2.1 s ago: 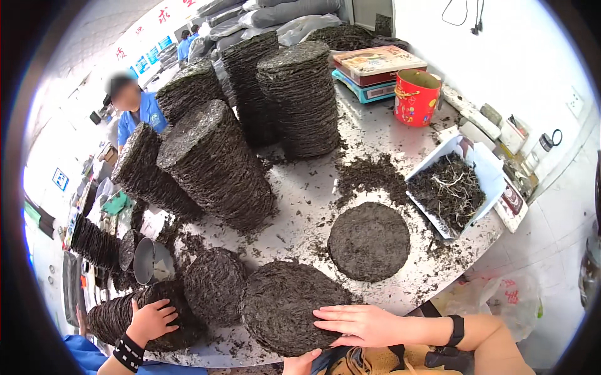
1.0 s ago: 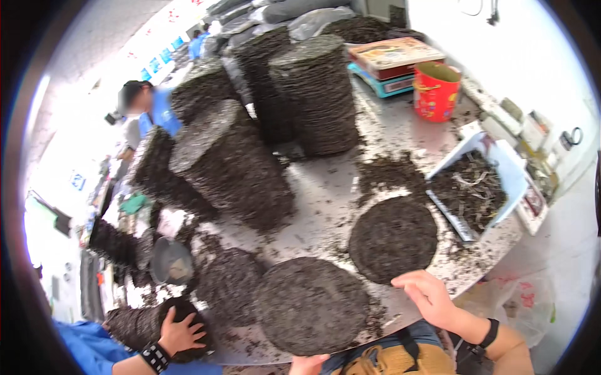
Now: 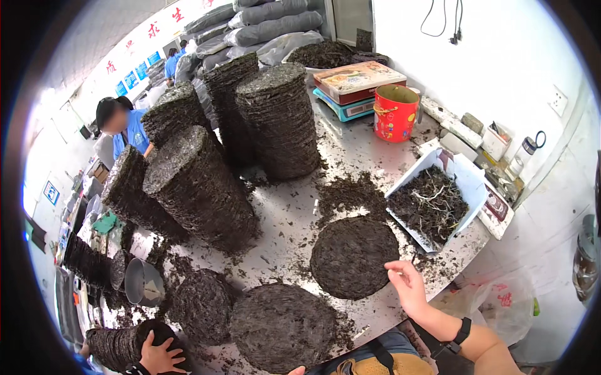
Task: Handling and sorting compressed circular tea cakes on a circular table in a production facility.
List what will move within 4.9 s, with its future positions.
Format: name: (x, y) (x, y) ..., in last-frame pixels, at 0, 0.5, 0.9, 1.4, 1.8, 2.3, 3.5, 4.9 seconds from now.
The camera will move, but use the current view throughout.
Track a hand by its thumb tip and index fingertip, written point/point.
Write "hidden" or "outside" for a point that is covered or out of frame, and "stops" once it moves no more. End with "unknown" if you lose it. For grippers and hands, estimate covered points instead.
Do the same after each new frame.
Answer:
dark round pressed cake: (284, 327) (288, 326) (344, 257) (360, 252) (360, 252) hidden hidden hidden
dark round pressed cake: hidden hidden (291, 322) (291, 322) (287, 317) (361, 251) hidden hidden
short stack of dark round cakes: hidden hidden hidden hidden hidden (359, 255) (359, 255) (361, 268)
left hand: (300, 365)/(294, 350) (317, 362)/(305, 341) (318, 363)/(306, 345) (325, 359)/(311, 340) (323, 364)/(305, 336) (312, 365)/(299, 344) (283, 331)/(280, 318) (345, 289)/(322, 291)
right hand: (390, 274)/(387, 268) (325, 357)/(310, 339) (390, 269)/(386, 282) (348, 344)/(339, 318) (331, 356)/(319, 339) (408, 264)/(410, 249) (417, 264)/(415, 258) (400, 265)/(396, 256)

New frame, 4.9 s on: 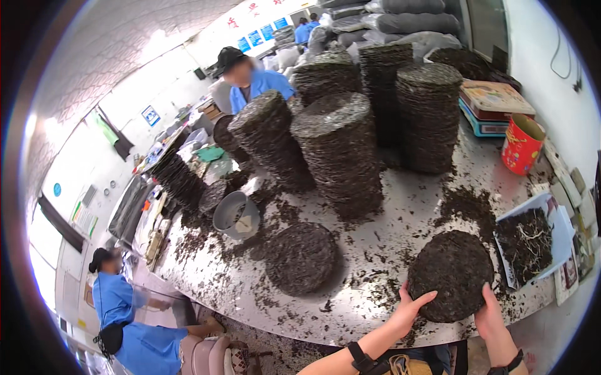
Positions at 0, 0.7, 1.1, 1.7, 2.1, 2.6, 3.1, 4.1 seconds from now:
short stack of dark round cakes: (451, 277) (282, 246) (285, 248) (285, 248) (285, 248) (285, 248) (285, 248) hidden
left hand: (435, 289)/(407, 285) (263, 269)/(274, 266) (302, 321)/(270, 312) (368, 353)/(370, 338) (405, 350)/(398, 345) (301, 349)/(310, 345) (274, 304)/(287, 307) (310, 343)/(310, 339)
right hand: (484, 287)/(480, 279) (429, 302)/(420, 302) (452, 241)/(448, 242) (451, 304)/(448, 317) (455, 307)/(454, 321) (454, 306)/(452, 318) (393, 207)/(393, 204) (529, 251)/(529, 248)

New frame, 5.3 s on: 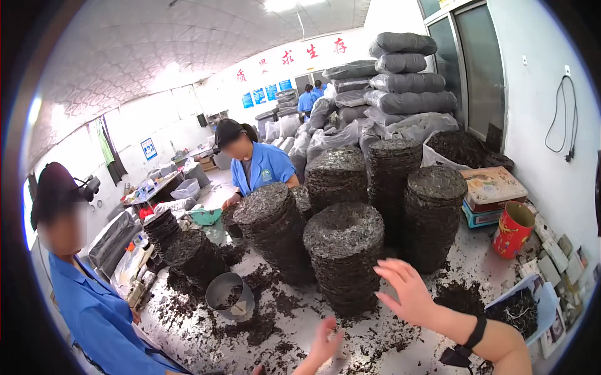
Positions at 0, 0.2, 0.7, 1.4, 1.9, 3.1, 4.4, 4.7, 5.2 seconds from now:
batch of dark round cakes: (344, 240) (344, 240) (371, 250) (356, 366) stops
dark round pressed cake: hidden hidden (382, 243) (358, 362) (415, 312) (414, 325) (429, 325) (402, 346) (404, 357)
dark round pressed cake: hidden hidden hidden hidden (355, 366) (343, 349) (376, 350) (391, 352) (402, 358)
left hand: (344, 336)/(336, 320) (327, 296)/(318, 284) (328, 276)/(324, 272) outside outside/(327, 371) (330, 373)/(333, 358) (350, 374)/(352, 358) (355, 372)/(346, 357) outside/(358, 360)
right hand: (384, 300)/(385, 279) (359, 270)/(361, 244) (389, 307)/(409, 274) outside (463, 329)/(452, 330) (470, 327)/(462, 331) (471, 331)/(462, 331) (455, 343)/(448, 345) (453, 351)/(449, 342)

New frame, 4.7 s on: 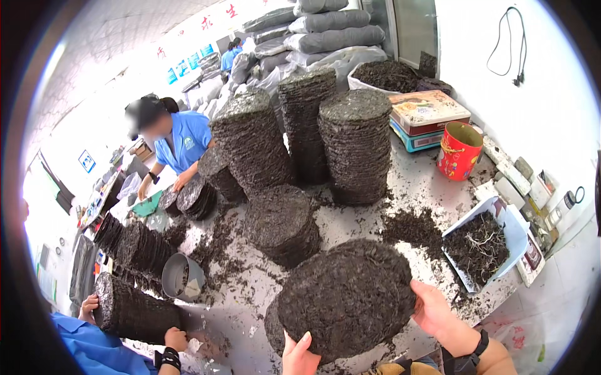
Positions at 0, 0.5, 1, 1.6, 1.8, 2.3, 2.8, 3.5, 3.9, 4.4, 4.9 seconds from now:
dark round pressed cake: (355, 292) (360, 304) (385, 285) (385, 285) hidden hidden hidden hidden hidden hidden hidden
dark round pressed cake: (345, 301) (358, 306) (385, 284) (385, 284) hidden hidden hidden hidden hidden hidden hidden
dark round pressed cake: hidden (293, 322) (293, 322) (305, 316) (333, 260) (340, 281) (397, 274) (384, 286) stops
left hand: (309, 332)/(298, 315) (329, 341)/(309, 317) (293, 345)/(260, 329) (267, 342)/(251, 325) (286, 345)/(261, 325) (311, 339)/(298, 321) (294, 345)/(258, 329) (292, 346)/(266, 330) (288, 344)/(257, 329) (308, 342)/(275, 330) (298, 343)/(263, 330)
right hand: (413, 281)/(405, 284) (412, 292)/(407, 281) (406, 309)/(409, 284) (354, 350)/(334, 330) (378, 300)/(370, 286) (395, 289)/(391, 296) (434, 277)/(430, 274) (341, 358)/(329, 345) (337, 356)/(323, 342) (354, 353)/(339, 342) (345, 358)/(328, 336)

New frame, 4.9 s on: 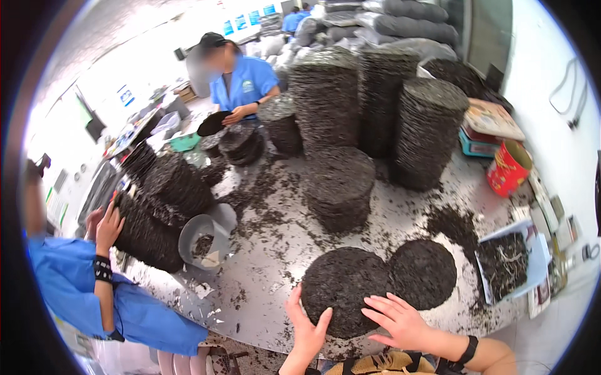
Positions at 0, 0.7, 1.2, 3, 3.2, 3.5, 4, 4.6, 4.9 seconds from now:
dark round pressed cake: (346, 292) (441, 264) (435, 271) hidden hidden hidden hidden hidden hidden
dark round pressed cake: hidden (350, 296) (349, 296) (435, 269) (435, 269) (435, 269) hidden hidden hidden
dark round pressed cake: hidden hidden hidden (353, 294) (349, 297) (382, 253) (436, 270) stops
right hand: (372, 337)/(366, 310) (466, 284)/(470, 271) (375, 338)/(370, 313) (375, 337)/(370, 310) (369, 337)/(362, 312) (425, 291)/(420, 279) (459, 294)/(464, 281) (372, 331)/(368, 313) (377, 327)/(374, 311)

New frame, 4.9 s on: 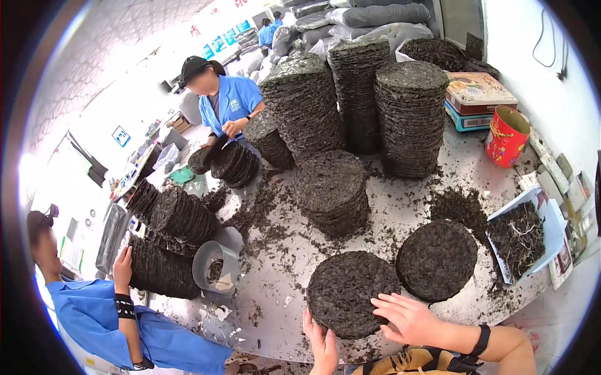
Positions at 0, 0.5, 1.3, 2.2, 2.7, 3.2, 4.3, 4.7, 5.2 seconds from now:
dark round pressed cake: (353, 293) (447, 247) (437, 258) hidden hidden hidden hidden hidden hidden
dark round pressed cake: hidden (362, 299) (359, 305) (437, 254) (437, 254) hidden hidden hidden hidden
dark round pressed cake: hidden hidden hidden (348, 297) (385, 272) (443, 255) hidden hidden hidden
dark round pressed cake: hidden hidden hidden hidden (355, 295) (355, 295) (437, 254) stops
left hand: (328, 330)/(311, 313) (334, 328)/(318, 311) (320, 324)/(309, 311) (332, 322)/(302, 308) (330, 319)/(292, 307) (345, 317)/(315, 303) (336, 320)/(310, 305) (344, 316)/(314, 304) (332, 320)/(313, 305)
right hand: (383, 325)/(378, 310) (484, 265)/(479, 260) (408, 332)/(394, 316) (395, 330)/(388, 308) (425, 298)/(425, 276) (433, 313)/(432, 289) (475, 265)/(484, 249) (471, 274)/(475, 256) (430, 296)/(428, 273)

